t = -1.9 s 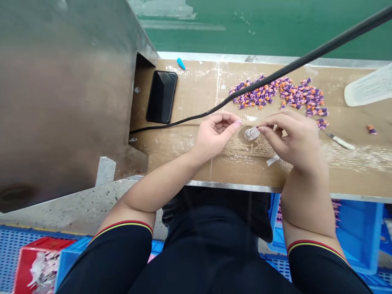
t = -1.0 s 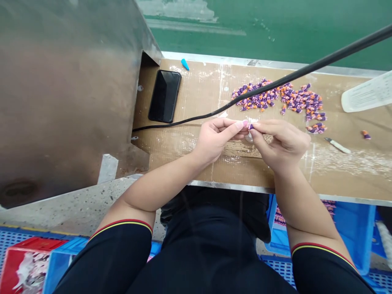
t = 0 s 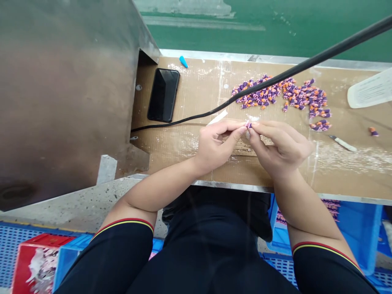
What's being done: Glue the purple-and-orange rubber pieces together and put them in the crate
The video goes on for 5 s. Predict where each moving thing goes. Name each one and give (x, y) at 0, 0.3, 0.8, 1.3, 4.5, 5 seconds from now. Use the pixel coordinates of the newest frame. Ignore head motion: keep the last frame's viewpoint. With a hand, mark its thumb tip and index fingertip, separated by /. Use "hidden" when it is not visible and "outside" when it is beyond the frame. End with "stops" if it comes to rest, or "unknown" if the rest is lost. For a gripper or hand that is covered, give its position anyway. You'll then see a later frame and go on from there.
purple-and-orange rubber piece: (250, 126) (251, 125) (251, 122) (286, 162) hidden hidden
purple-and-orange rubber piece: hidden hidden hidden hidden (309, 122) (263, 121)
left hand: (247, 131)/(252, 128) (247, 134)/(254, 125) (251, 130)/(253, 121) (257, 141)/(256, 124) unknown
right hand: (249, 128)/(246, 130) (252, 129)/(247, 131) (252, 123)/(248, 125) (289, 163)/(280, 164) (309, 125)/(300, 124) (261, 120)/(258, 120)

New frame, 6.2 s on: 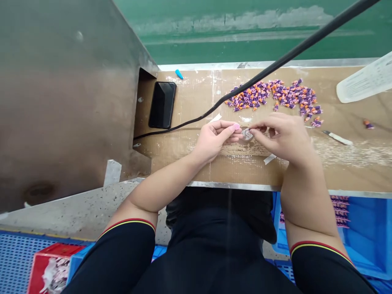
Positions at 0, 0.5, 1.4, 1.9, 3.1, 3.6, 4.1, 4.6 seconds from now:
purple-and-orange rubber piece: (250, 129) (245, 125) (242, 125) (239, 124) (240, 125) (239, 126) (238, 126) (304, 159)
small pink rubber piece: (236, 127) (236, 126) (233, 120) (234, 122) (238, 125) (236, 126) (236, 126) (299, 158)
left hand: (242, 124)/(237, 127) (244, 124)/(237, 126) (237, 119)/(234, 122) (237, 123)/(235, 124) (237, 135)/(240, 126) (237, 134)/(239, 126) (238, 133)/(238, 127) (244, 137)/(242, 133)
right hand: (250, 132)/(247, 134) (243, 121)/(243, 124) (240, 126)/(238, 125) (239, 126)/(235, 126) (239, 130)/(238, 131) (237, 133)/(236, 130) (239, 128)/(237, 130) (298, 159)/(297, 157)

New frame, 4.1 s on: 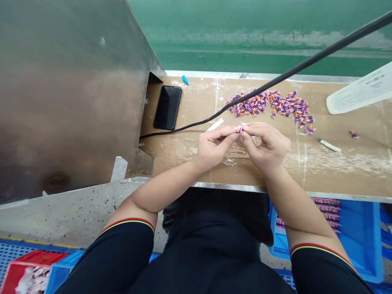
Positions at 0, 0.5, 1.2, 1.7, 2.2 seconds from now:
purple-and-orange rubber piece: (241, 129) (299, 163) (311, 170) hidden hidden
small pink rubber piece: (239, 129) (295, 161) (307, 169) hidden hidden
left hand: (241, 136)/(241, 131) (247, 139)/(244, 136) (248, 144)/(239, 139) (246, 145)/(237, 137) (236, 140)/(232, 133)
right hand: (242, 131)/(240, 133) (294, 163)/(293, 161) (312, 176)/(311, 172) (311, 230)/(308, 229) (310, 230)/(307, 228)

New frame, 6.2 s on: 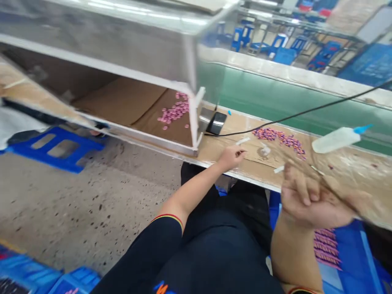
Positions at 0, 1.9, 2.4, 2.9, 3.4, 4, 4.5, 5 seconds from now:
purple-and-orange rubber piece: hidden (282, 143) (270, 147) (268, 147) (277, 139) (277, 136) (270, 140) (277, 137)
small pink rubber piece: hidden hidden hidden (188, 149) (273, 136) (268, 136) (262, 142) (268, 136)
right hand: (368, 187)/(316, 198) (283, 145)/(278, 144) (272, 147)/(268, 150) (270, 147)/(267, 151) (277, 140)/(274, 140) (277, 136)/(276, 136) (270, 141)/(268, 140) (277, 136)/(275, 136)

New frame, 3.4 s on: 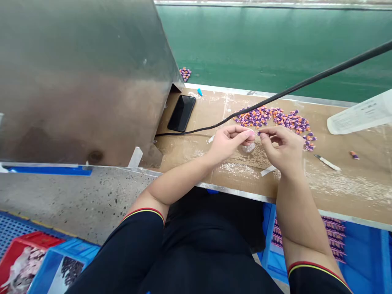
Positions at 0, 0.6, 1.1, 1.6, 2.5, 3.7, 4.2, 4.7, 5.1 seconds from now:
purple-and-orange rubber piece: (260, 133) (256, 133) (248, 137) (256, 133) (251, 134) stops
small pink rubber piece: (250, 133) (244, 132) (241, 137) (244, 132) (246, 131) (248, 134) stops
left hand: (253, 131)/(251, 136) (250, 135)/(245, 128) (245, 140)/(242, 139) (248, 130)/(246, 134) (248, 131)/(248, 132) (250, 139)/(251, 139) (246, 143)/(251, 136) (246, 142)/(252, 138) (248, 139)/(252, 135)
right hand: (260, 136)/(256, 135) (255, 133)/(254, 133) (248, 139)/(244, 138) (256, 134)/(254, 133) (248, 136)/(247, 134) (249, 137)/(248, 138) (249, 138)/(248, 136) (250, 136)/(249, 135) (252, 133)/(251, 132)

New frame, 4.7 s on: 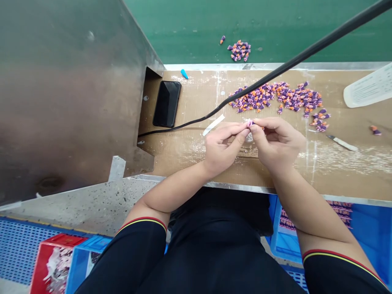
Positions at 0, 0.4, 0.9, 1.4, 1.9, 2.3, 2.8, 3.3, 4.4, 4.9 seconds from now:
purple-and-orange rubber piece: (251, 123) (253, 122) (293, 147) (296, 143) (296, 143) (296, 143) (296, 143) (298, 144) hidden hidden
small pink rubber piece: (249, 123) (250, 123) (290, 147) (294, 144) (294, 144) (294, 144) (294, 144) (295, 144) hidden hidden
small bunch of purple-and-orange rubber pieces: (239, 51) (239, 51) (239, 51) (239, 51) (254, 39) (280, 43) (337, 60) hidden hidden hidden
left hand: (247, 133)/(254, 127) (249, 128)/(253, 121) (243, 122)/(247, 119) (237, 119)/(241, 117) (236, 123)/(242, 115) (238, 121)/(245, 113) stops
right hand: (251, 125)/(249, 124) (253, 120)/(252, 119) (293, 144)/(287, 146) (318, 90)/(319, 73) (246, 49)/(249, 37) (276, 56)/(273, 60) (313, 79)/(311, 72) (302, 142)/(306, 132) (320, 229)/(319, 229) (312, 224)/(317, 223)

